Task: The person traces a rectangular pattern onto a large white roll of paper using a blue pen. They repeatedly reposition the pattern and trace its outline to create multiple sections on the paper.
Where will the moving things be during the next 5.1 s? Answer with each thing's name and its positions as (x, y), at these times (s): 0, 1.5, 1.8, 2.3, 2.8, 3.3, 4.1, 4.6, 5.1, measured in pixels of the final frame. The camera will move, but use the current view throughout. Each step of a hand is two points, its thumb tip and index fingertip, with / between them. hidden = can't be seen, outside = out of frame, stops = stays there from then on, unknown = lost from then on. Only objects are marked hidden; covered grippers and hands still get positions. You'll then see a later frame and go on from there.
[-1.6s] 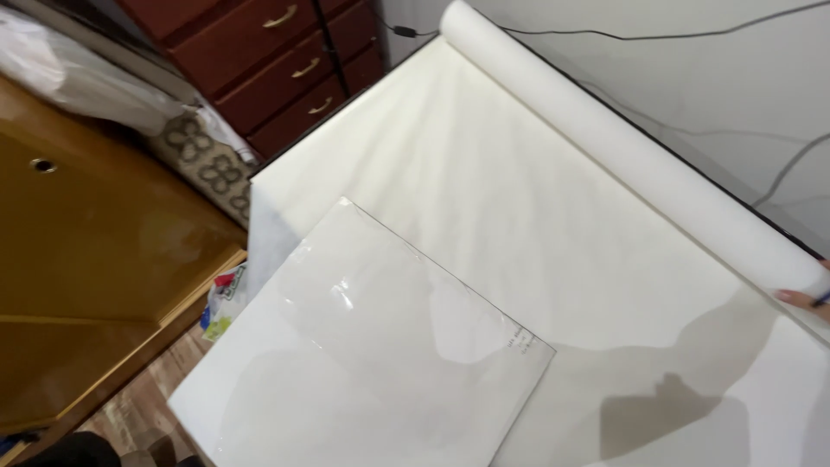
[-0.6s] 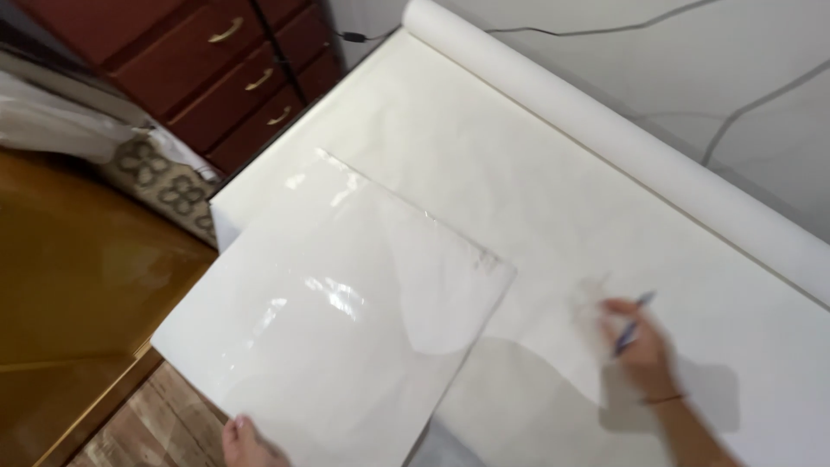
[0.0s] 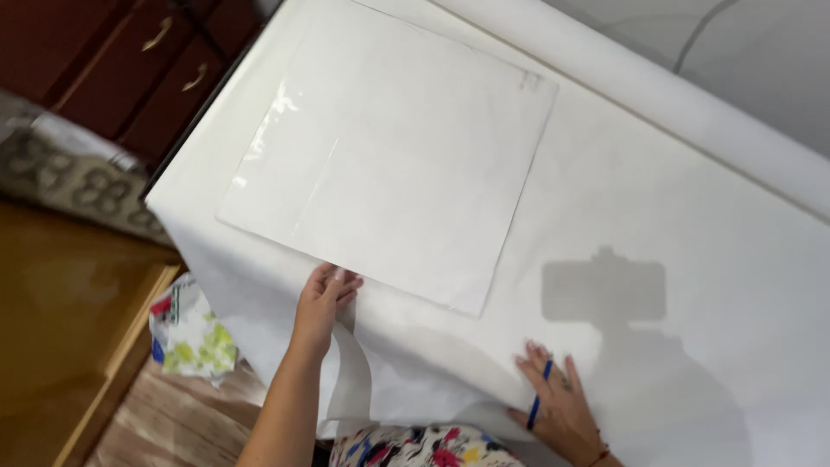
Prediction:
clear plastic rectangular pattern sheet: (396, 156) (368, 123) (365, 129) (362, 132) (358, 132) (358, 129) (353, 125) (356, 128) (359, 138)
blue pen: (539, 394) (451, 294) (448, 294) (434, 289) (434, 287) (433, 286) (437, 287) stops
left hand: (340, 272)/(340, 268) (282, 222)/(272, 177) (283, 219)/(286, 179) (271, 213)/(274, 180) (265, 209)/(264, 174) (270, 211)/(266, 174) (277, 216)/(274, 179) stops
right hand: (510, 411)/(520, 361) (420, 288)/(435, 266) (412, 293)/(433, 267) (411, 282)/(430, 262) (402, 283)/(428, 261) (401, 283)/(427, 259) (406, 277)/(433, 259) (406, 280)/(428, 262) (409, 285)/(429, 266)

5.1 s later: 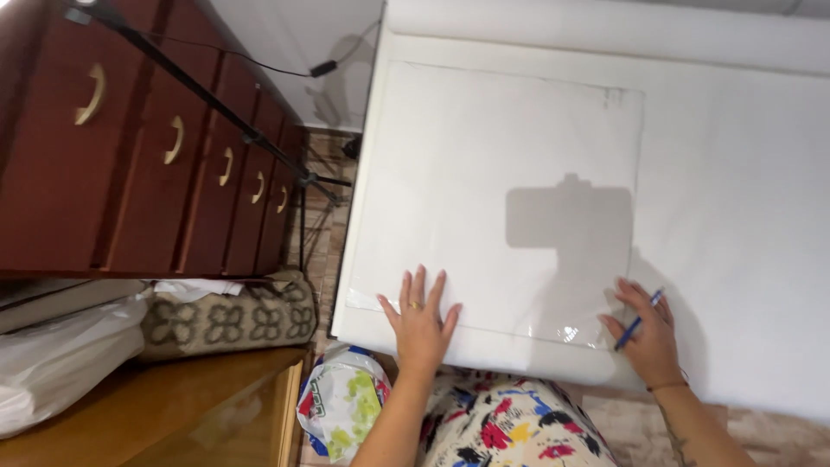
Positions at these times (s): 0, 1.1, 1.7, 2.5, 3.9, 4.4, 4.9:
clear plastic rectangular pattern sheet: (499, 201) (497, 200) (497, 197) (496, 196) (495, 187) (504, 169) (504, 169)
blue pen: (638, 319) (637, 316) (637, 318) (637, 317) (689, 289) (434, 54) (415, 49)
left hand: (459, 306)/(443, 274) (457, 304)/(441, 274) (459, 305)/(440, 273) (458, 307)/(441, 273) (450, 102)/(427, 72) (439, 92)/(418, 79) (436, 93)/(416, 74)
right hand: (602, 320)/(616, 295) (605, 318)/(615, 297) (606, 316)/(617, 294) (602, 315)/(612, 294) (619, 246)/(603, 237) (417, 56)/(417, 50) (405, 52)/(400, 46)

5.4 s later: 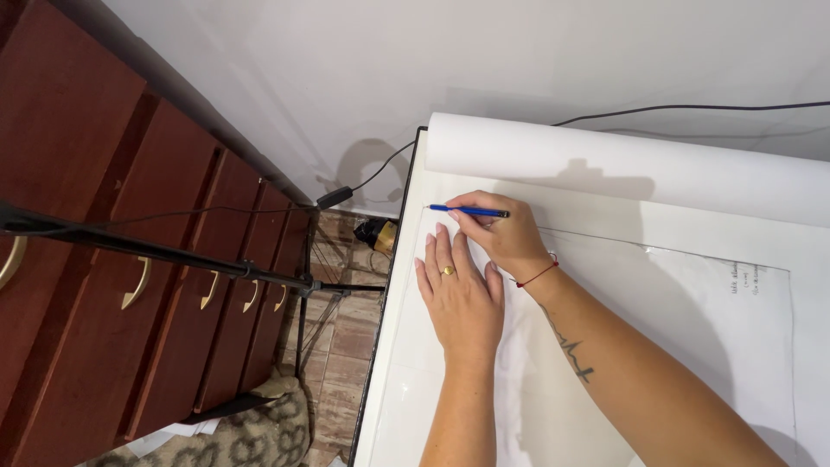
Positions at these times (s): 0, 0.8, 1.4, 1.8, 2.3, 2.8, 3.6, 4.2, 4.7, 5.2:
blue pen: (468, 210) (630, 250) (756, 276) (739, 269) (755, 269) outside (774, 267) outside outside outside
left hand: (492, 266)/(460, 234) (492, 273)/(468, 235) (499, 266)/(484, 236) (544, 257)/(546, 231) (745, 331)/(742, 314) (771, 331)/(771, 294) (765, 331)/(765, 298) (773, 334)/(773, 293) (774, 333)/(776, 295) (760, 318)/(768, 285)
right hand: (456, 214)/(451, 204) (608, 250)/(608, 241) (728, 271)/(732, 272) (718, 265)/(724, 258) (733, 265)/(735, 259) (825, 281)/(818, 274) (752, 270)/(747, 257) outside outside outside

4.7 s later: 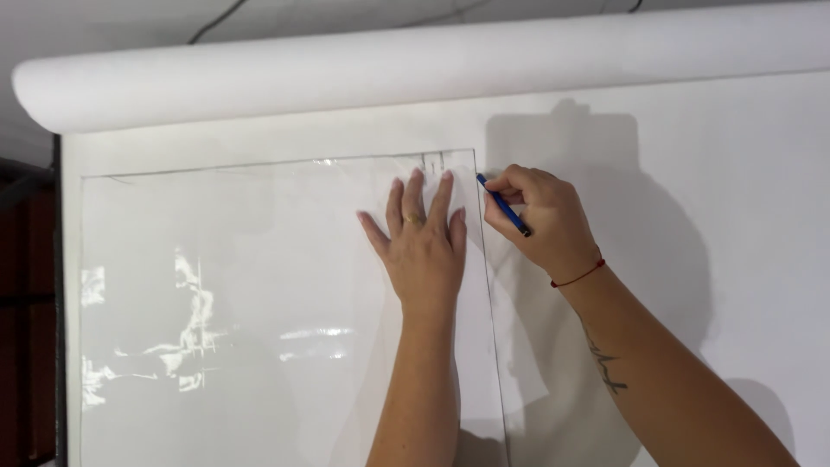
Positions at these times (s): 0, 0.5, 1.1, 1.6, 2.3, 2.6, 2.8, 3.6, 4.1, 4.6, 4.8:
clear plastic rectangular pattern sheet: (285, 337) (285, 337) (285, 337) (285, 337) (320, 339) (458, 359) (630, 346) (673, 316) (645, 287) (688, 315) (699, 316)
blue pen: (503, 205) (510, 317) outside outside (534, 398) (671, 391) (814, 398) outside outside outside outside
left hand: (460, 214)/(448, 177) (449, 203)/(442, 169) (477, 200)/(475, 187) (479, 169)/(477, 140) (415, 246)/(421, 230) (510, 432)/(506, 389) outside/(584, 430) (630, 462)/(598, 415) (629, 463)/(602, 414) outside/(590, 413) (631, 460)/(604, 426)
right hand: (485, 198)/(493, 194) (494, 307)/(496, 296) outside outside (495, 419)/(522, 433) (632, 406)/(656, 420) (761, 401)/(793, 426) outside outside (798, 408)/(823, 393) (791, 406)/(810, 384)

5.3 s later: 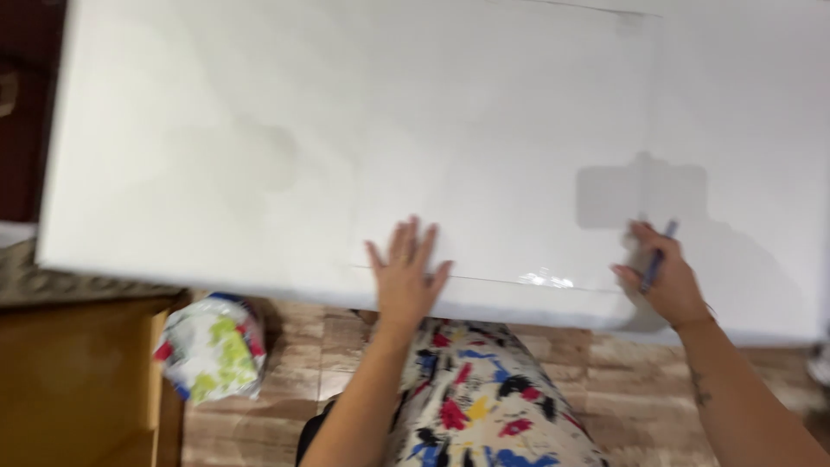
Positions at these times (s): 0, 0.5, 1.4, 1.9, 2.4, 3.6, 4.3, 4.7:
clear plastic rectangular pattern sheet: (503, 136) (498, 138) (515, 149) (517, 148) (520, 153) (512, 159) (501, 170) (503, 169)
left hand: (451, 263)/(436, 225) (449, 261)/(436, 224) (455, 263)/(438, 226) (452, 265)/(437, 230) (407, 72)/(401, 38) (413, 48)/(400, 8) stops
right hand: (620, 272)/(643, 245) (614, 271)/(649, 253) (625, 279)/(649, 253) (624, 279)/(651, 253) (642, 263)/(645, 243) (616, 280)/(632, 243) stops

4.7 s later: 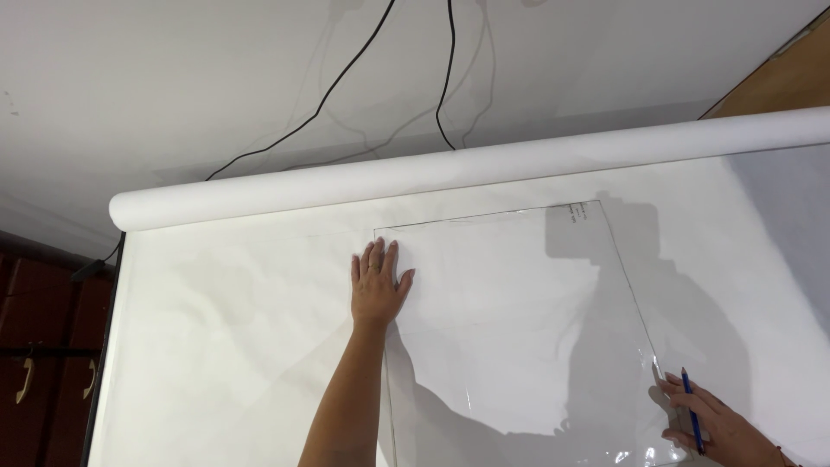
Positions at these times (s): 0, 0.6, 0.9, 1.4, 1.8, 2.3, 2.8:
clear plastic rectangular pattern sheet: (516, 345) (516, 345) (516, 345) (515, 345) (522, 325) stops
blue pen: (693, 410) (692, 412) (692, 411) (691, 412) (671, 359) (410, 219) (393, 215)
right hand: (668, 435)/(665, 398) (668, 433)/(666, 401) (667, 434)/(665, 402) (664, 436)/(662, 399) (654, 363)/(640, 348) (399, 221)/(401, 212) (384, 218)/(383, 215)

